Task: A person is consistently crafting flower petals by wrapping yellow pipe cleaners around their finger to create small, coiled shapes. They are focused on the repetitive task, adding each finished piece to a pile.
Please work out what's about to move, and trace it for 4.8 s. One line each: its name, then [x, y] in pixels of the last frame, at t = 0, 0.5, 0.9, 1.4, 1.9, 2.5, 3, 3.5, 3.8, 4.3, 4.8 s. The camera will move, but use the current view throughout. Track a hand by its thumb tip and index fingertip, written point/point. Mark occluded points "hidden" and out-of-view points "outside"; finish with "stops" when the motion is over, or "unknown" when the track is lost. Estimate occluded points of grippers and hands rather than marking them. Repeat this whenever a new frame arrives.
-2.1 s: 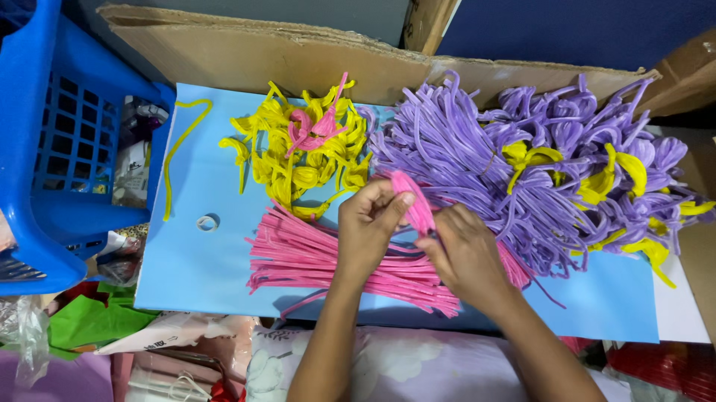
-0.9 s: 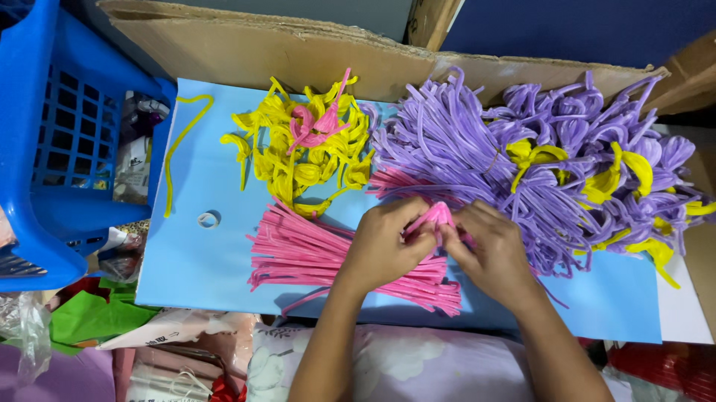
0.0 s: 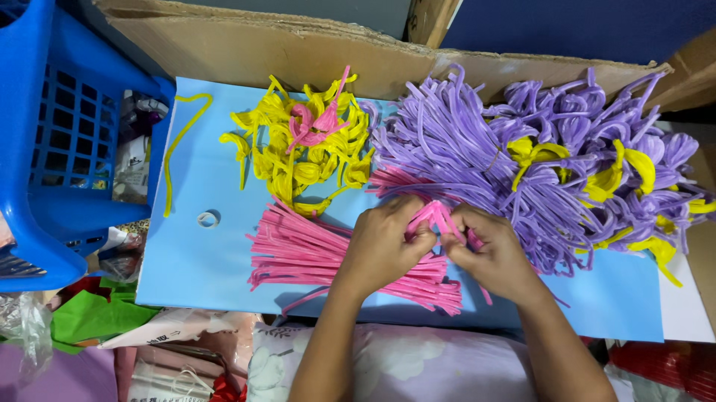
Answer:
pink pipe cleaner petal: [435, 218] [435, 212] [428, 214] [423, 206] [429, 208] [434, 215] [435, 210] [431, 220] [430, 217] [433, 206] [439, 209]
left hand: [427, 228]/[420, 225] [434, 220]/[425, 225] [431, 218]/[428, 218] [420, 208]/[417, 212] [431, 215]/[418, 228] [430, 221]/[427, 230] [436, 218]/[432, 219] [430, 232]/[419, 235] [429, 231]/[416, 236] [432, 218]/[431, 217] [442, 205]/[464, 204]
right hand: [446, 239]/[459, 244] [448, 217]/[436, 235] [435, 224]/[433, 231] [438, 221]/[431, 221] [434, 226]/[432, 226] [439, 235]/[446, 242] [440, 226]/[439, 232] [445, 229]/[447, 238] [443, 228]/[441, 235] [443, 219]/[440, 235] [449, 223]/[420, 213]

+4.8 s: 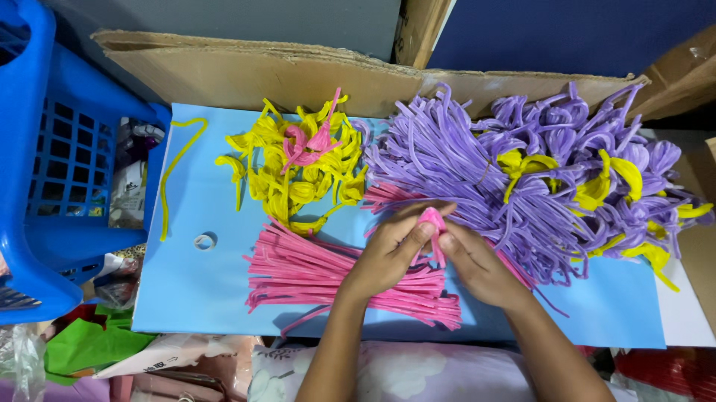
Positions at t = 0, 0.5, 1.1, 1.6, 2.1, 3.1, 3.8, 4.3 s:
pink pipe cleaner petal: [431, 223] [432, 234] [419, 239] [413, 229] [408, 240] [401, 228] [400, 232] [408, 238]
left hand: [433, 220]/[454, 219] [438, 241]/[456, 217] [439, 244]/[446, 199] [422, 220]/[420, 168] [451, 244]/[473, 204] [437, 208]/[443, 170] [432, 216]/[446, 173] [414, 240]/[418, 247]
right hand: [442, 237]/[413, 228] [428, 245]/[422, 269] [424, 258]/[407, 268] [432, 252]/[418, 260] [438, 255]/[448, 280] [425, 241]/[432, 217] [436, 235]/[436, 229] [442, 234]/[435, 231]

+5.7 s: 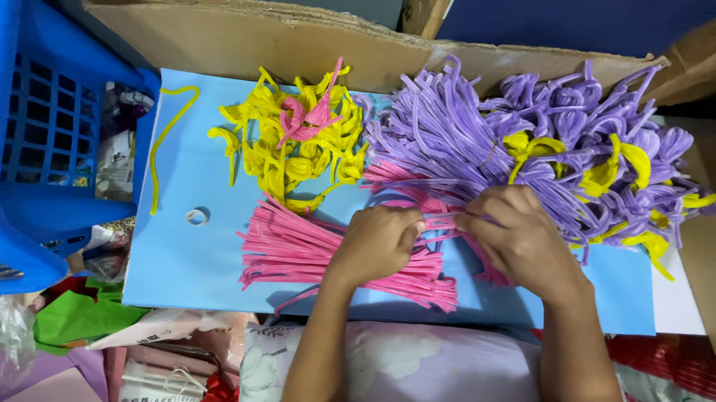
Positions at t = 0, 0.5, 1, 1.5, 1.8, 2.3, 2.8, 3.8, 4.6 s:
pink pipe cleaner petal: [427, 223] [442, 239] [456, 244] [447, 215] [435, 213] [438, 241] [450, 240] [437, 243] [424, 203]
left hand: [414, 228]/[412, 236] [436, 244]/[449, 248] [444, 259]/[448, 263] [446, 212]/[452, 224] [432, 221]/[429, 227] [427, 272]/[430, 271] [446, 245]/[455, 245] [420, 253]/[426, 254] [432, 204]/[437, 187]
right hand: [466, 228]/[461, 227] [455, 228]/[451, 233] [483, 233]/[470, 242] [458, 215]/[456, 226] [442, 215]/[450, 226] [442, 255]/[449, 258] [526, 195]/[499, 191] [444, 245]/[442, 238] [418, 238]/[423, 248]

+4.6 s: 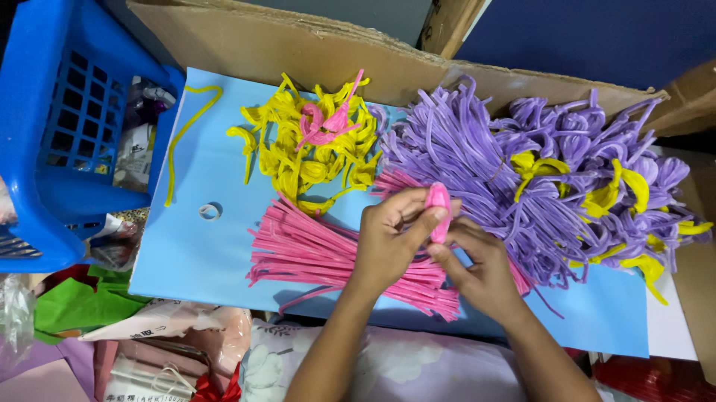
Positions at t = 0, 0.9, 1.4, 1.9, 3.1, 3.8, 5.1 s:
pink pipe cleaner petal: [439, 211] [444, 223] [431, 245] [429, 255] [448, 250] [464, 234] [484, 275]
left hand: [447, 213]/[453, 197] [455, 216]/[468, 211] [428, 247]/[433, 253] [424, 264]/[426, 270] [440, 253]/[445, 254] [439, 245]/[437, 248] [463, 280]/[473, 289]
right hand: [431, 245]/[434, 255] [435, 251]/[423, 252] [437, 250]/[439, 235] [437, 265]/[450, 270] [461, 243]/[463, 250] [499, 224]/[487, 221] [498, 241]/[490, 258]

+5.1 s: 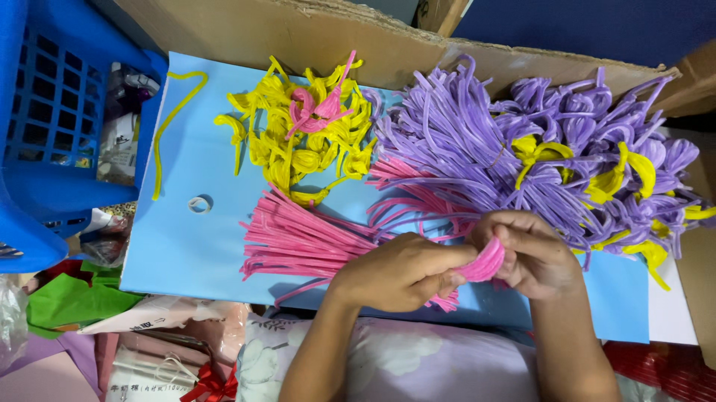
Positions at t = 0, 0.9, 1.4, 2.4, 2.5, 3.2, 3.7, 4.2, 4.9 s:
pink pipe cleaner petal: [482, 264] [485, 244] [486, 226] [456, 207] [453, 206] [461, 214] [451, 209] [449, 210] [463, 210]
left hand: [459, 270]/[470, 279] [466, 263]/[493, 235] [490, 254]/[490, 237] [454, 224]/[455, 223] [462, 227]/[458, 220] [474, 227]/[476, 234] [469, 225]/[463, 222] [470, 229]/[472, 229] [466, 226]/[466, 227]
right hand: [497, 229]/[488, 245] [510, 215]/[489, 213] [511, 221]/[489, 193] [470, 226]/[513, 174] [467, 229]/[516, 177] [472, 237]/[511, 202] [477, 229]/[527, 180] [471, 232]/[509, 186] [478, 227]/[523, 188]

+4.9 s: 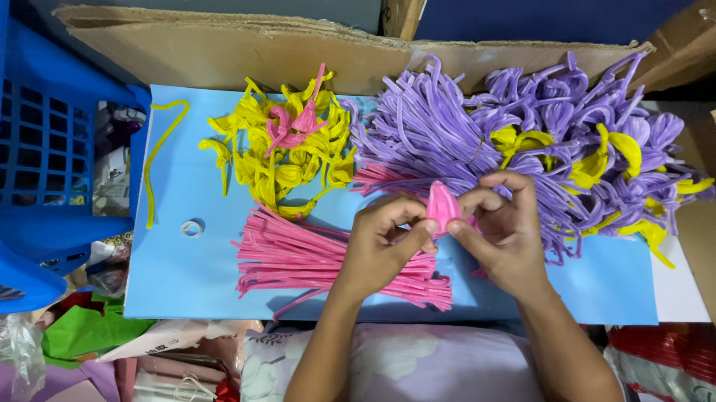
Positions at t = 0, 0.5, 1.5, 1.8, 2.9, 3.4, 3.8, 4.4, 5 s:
pink pipe cleaner petal: [443, 208] [433, 208] [468, 225] [468, 232] [345, 108] stops
straight pink pipe cleaner: hidden hidden hidden hidden hidden hidden hidden [294, 209] [339, 190]
left hand: [435, 226]/[434, 227] [411, 205]/[427, 226] [467, 246]/[465, 263] [461, 255]/[480, 251] [262, 175]/[244, 152] [159, 241]/[140, 233] [155, 248]/[132, 247] [174, 228]/[155, 229] [325, 179]/[353, 164]
right hand: [450, 225]/[489, 183] [456, 225]/[474, 220] [449, 237]/[441, 200] [455, 235]/[444, 202] [365, 260]/[357, 244] [335, 248]/[331, 242] [326, 240]/[325, 234] [320, 230]/[315, 227] [354, 229]/[349, 228]

